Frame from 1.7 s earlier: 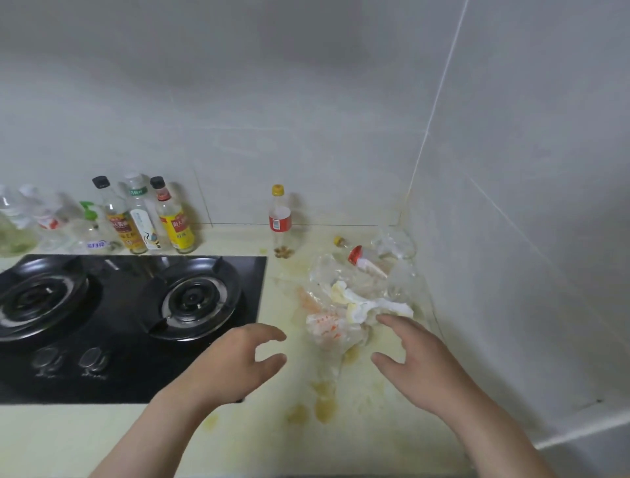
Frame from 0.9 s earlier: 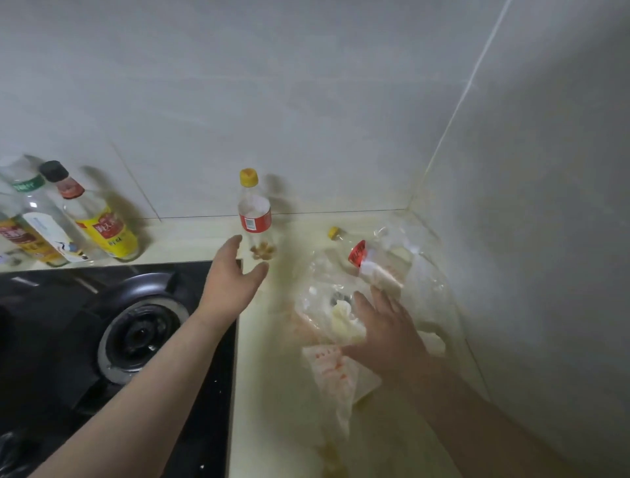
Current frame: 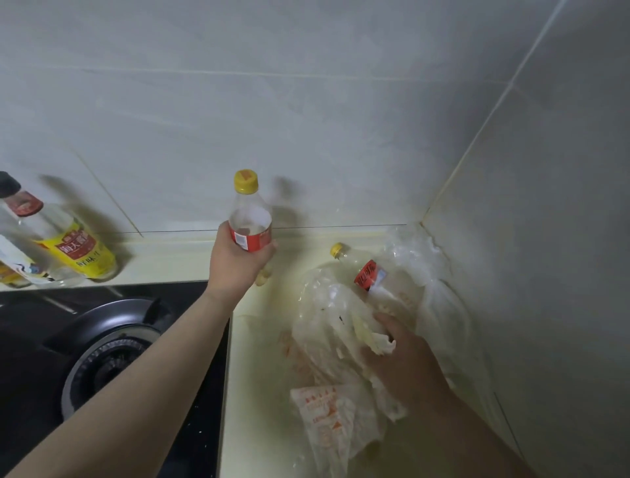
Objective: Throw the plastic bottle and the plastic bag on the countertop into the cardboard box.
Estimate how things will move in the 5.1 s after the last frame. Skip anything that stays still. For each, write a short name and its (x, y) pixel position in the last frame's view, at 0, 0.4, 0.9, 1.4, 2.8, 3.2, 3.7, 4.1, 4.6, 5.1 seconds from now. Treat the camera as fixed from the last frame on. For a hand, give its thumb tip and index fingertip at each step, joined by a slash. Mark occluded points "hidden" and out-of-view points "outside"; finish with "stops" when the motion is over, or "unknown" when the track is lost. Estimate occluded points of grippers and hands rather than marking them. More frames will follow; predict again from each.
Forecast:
yellow-capped plastic bottle with red label: (251, 229) (209, 327) outside hidden hidden hidden outside outside outside outside
narrow crumpled plastic bag with tissues: (356, 330) (361, 355) outside hidden hidden hidden outside outside outside outside
left hand: (275, 248)/(254, 241) (243, 360)/(220, 345) outside unknown
right hand: (362, 349)/(370, 311) (361, 375)/(370, 326) outside unknown

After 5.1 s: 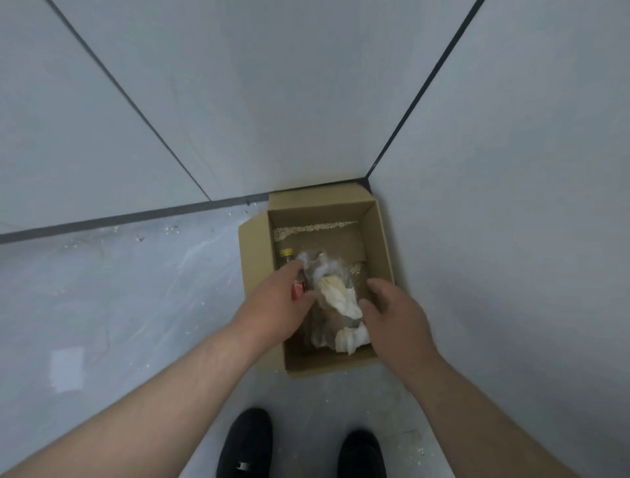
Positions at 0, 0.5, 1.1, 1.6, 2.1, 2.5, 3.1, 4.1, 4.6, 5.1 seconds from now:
left hand: (317, 288)/(308, 257) (163, 233)/(200, 126) unknown
right hand: (363, 297)/(367, 275) (613, 232)/(549, 138) unknown

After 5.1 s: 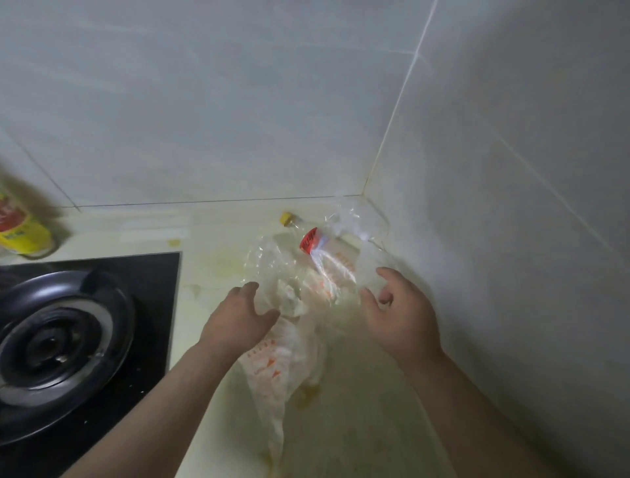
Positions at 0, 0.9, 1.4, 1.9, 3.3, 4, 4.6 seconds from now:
clear plastic bag with yellowish tissue: (282, 291) (283, 292) (278, 293) (267, 297) outside hidden hidden
plastic bottle bunched with clear bag: (332, 252) (318, 249) (324, 239) (328, 241) outside hidden hidden
left hand: (278, 307)/(254, 281) (267, 290)/(244, 267) (247, 285)/(245, 267) (231, 290)/(233, 267) outside unknown
right hand: (362, 290)/(377, 271) (328, 274)/(342, 266) (333, 270)/(344, 264) (337, 277)/(347, 270) outside unknown

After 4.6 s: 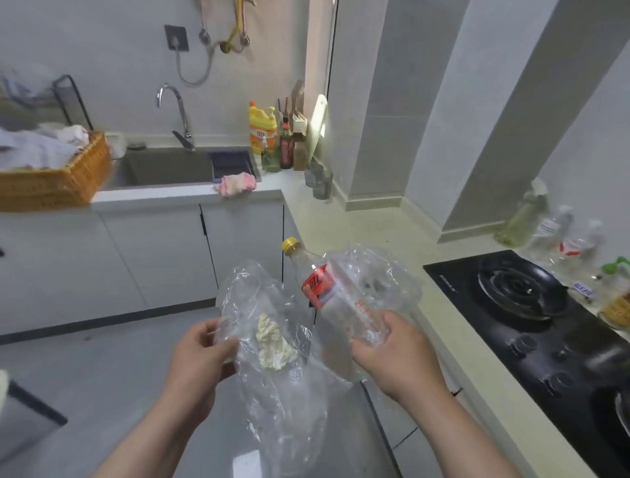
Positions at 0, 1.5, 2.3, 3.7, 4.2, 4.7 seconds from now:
clear plastic bag with yellowish tissue: (274, 360) (221, 219) (224, 250) (254, 315) (248, 296) (248, 296)
plastic bottle bunched with clear bag: (342, 297) (260, 202) (254, 240) (266, 310) (261, 296) (261, 296)
left hand: (239, 346)/(237, 324) (197, 228)/(195, 217) (215, 259)/(214, 254) (256, 316)/(253, 312) (250, 308)/(251, 303) (236, 275)/(236, 271)
right hand: (354, 337)/(368, 338) (268, 222)/(276, 220) (260, 260)/(265, 259) (262, 325)/(272, 323) (262, 314)/(265, 311) (246, 274)/(251, 271)

